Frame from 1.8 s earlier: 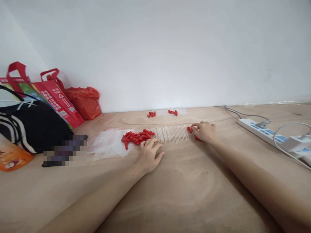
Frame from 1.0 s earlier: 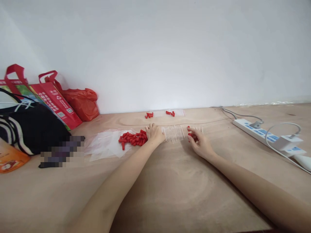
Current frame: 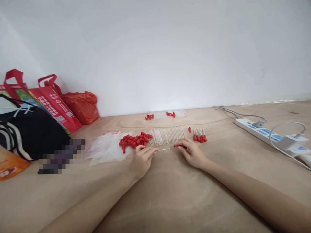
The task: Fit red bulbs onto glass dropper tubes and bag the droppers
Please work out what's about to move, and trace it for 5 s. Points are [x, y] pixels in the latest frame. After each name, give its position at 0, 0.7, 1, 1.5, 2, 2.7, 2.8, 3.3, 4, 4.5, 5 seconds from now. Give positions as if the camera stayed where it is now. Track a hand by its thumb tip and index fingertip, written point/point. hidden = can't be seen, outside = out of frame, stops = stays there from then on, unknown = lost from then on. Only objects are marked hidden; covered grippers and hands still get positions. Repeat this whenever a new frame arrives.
red rubber bulb: [178, 146] [175, 151] [175, 153] [176, 156] [174, 157] [175, 151] [186, 139] [201, 135] hidden hidden hidden
glass dropper tube: [163, 150] [165, 151] [166, 153] [168, 156] [166, 157] [167, 153] [177, 142] [196, 131] hidden hidden hidden
left hand: [153, 152]/[159, 151] [159, 153]/[164, 151] [160, 155]/[163, 155] [158, 157]/[164, 157] [161, 158]/[165, 159] [161, 155]/[163, 144] [160, 154]/[159, 140] [159, 155]/[160, 151] [172, 145]/[172, 141] [168, 133]/[164, 133] [167, 130]/[166, 131]
right hand: [180, 147]/[175, 147] [174, 154]/[171, 154] [174, 155]/[170, 156] [174, 158]/[171, 159] [172, 159]/[170, 158] [176, 151]/[171, 149] [186, 141]/[182, 140] [198, 134]/[200, 137] [191, 129]/[189, 129] [190, 128]/[187, 125] [187, 136]/[185, 134]

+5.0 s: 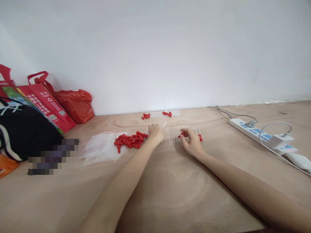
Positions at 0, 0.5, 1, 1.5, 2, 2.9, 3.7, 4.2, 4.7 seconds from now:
red rubber bulb: [182, 135] [169, 148] [169, 149] [168, 152] [168, 155] [191, 132] hidden hidden hidden
glass dropper tube: [164, 126] [153, 149] [161, 150] [161, 153] [162, 155] [187, 127] hidden hidden hidden
left hand: [162, 130]/[161, 131] [152, 146]/[155, 146] [155, 151]/[159, 150] [155, 154]/[161, 154] [156, 157]/[161, 157] [154, 153]/[155, 152] [155, 154]/[156, 156] [148, 142]/[147, 142] [139, 129]/[139, 130]
right hand: [182, 136]/[180, 133] [169, 150]/[166, 150] [168, 151]/[165, 150] [167, 154]/[164, 154] [166, 158]/[164, 157] [190, 130]/[190, 130] [185, 132]/[187, 136] [185, 132]/[187, 135] [183, 131]/[185, 132]

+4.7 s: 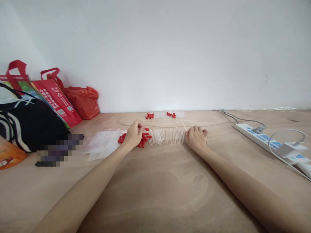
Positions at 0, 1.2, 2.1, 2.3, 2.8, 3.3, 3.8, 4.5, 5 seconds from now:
red rubber bulb: [139, 127] [155, 150] [158, 158] [158, 159] [159, 155] [185, 130] [181, 130] stops
glass dropper tube: [185, 128] [166, 151] [166, 157] [166, 158] [169, 156] hidden hidden [184, 137] [184, 137]
glass dropper tube: hidden hidden hidden hidden hidden hidden hidden [172, 141] [166, 150]
left hand: [144, 128]/[143, 129] [156, 152]/[159, 153] [160, 159]/[161, 161] [161, 160]/[162, 162] [159, 156]/[161, 152] [149, 148]/[150, 143] [148, 137]/[148, 135] [156, 153]/[154, 152] [155, 153]/[159, 151]
right hand: [188, 132]/[189, 134] [175, 153]/[172, 155] [175, 156]/[172, 159] [174, 157]/[172, 161] [175, 157]/[175, 159] [189, 134]/[189, 134] [184, 136]/[186, 138] [178, 144]/[177, 145] [174, 154]/[169, 152]

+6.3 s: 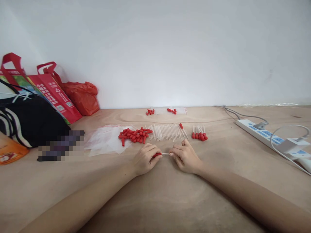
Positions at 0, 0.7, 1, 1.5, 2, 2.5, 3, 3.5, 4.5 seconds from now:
red rubber bulb: [157, 155] [184, 123] stops
glass dropper tube: [166, 154] [189, 128] hidden hidden hidden [188, 132] stops
red rubber bulb: hidden hidden hidden hidden hidden [160, 146] [158, 147] [160, 150] [161, 153]
glass dropper tube: hidden hidden hidden hidden hidden [171, 143] [168, 146] [167, 150] [168, 151]
left hand: [161, 156]/[161, 156] [150, 143]/[151, 137] [148, 142]/[148, 137] [148, 134]/[146, 132] [153, 129]/[152, 129] [159, 149]/[161, 149] [160, 149]/[162, 144] [162, 151]/[164, 152] [164, 152]/[163, 156]
right hand: [172, 154]/[171, 157] [188, 129]/[187, 130] [186, 128]/[189, 129] [184, 131]/[185, 134] [184, 129]/[187, 132] [182, 147]/[174, 144] [178, 148]/[171, 146] [177, 151]/[171, 150] [180, 149]/[173, 149]

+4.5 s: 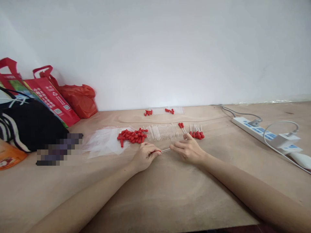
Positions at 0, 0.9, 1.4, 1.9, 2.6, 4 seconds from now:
left hand: [162, 152]/[161, 155] [163, 153]/[162, 153] [163, 152]/[161, 152] [162, 150]/[160, 149] [161, 149]/[160, 149] [162, 154]/[163, 154]
right hand: [177, 147]/[171, 149] [171, 148]/[173, 154] [170, 150]/[171, 154] [172, 145]/[172, 151] [169, 152]/[171, 155] [169, 152]/[171, 154]

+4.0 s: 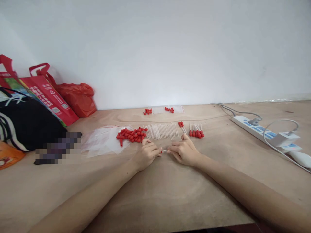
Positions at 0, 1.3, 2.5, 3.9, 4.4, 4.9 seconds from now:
red rubber bulb: [160, 153] [184, 124] stops
glass dropper tube: [166, 151] [187, 128] hidden [187, 130] stops
glass dropper tube: hidden hidden [175, 128] [165, 150] [166, 152] [166, 153]
left hand: [162, 153]/[162, 154] [155, 148]/[156, 142] [135, 127]/[140, 125] [160, 150]/[161, 152] [162, 153]/[161, 155] [162, 154]/[162, 156]
right hand: [169, 151]/[171, 153] [188, 129]/[188, 128] [178, 131]/[180, 134] [173, 150]/[167, 148] [173, 151]/[170, 153] [169, 152]/[170, 157]

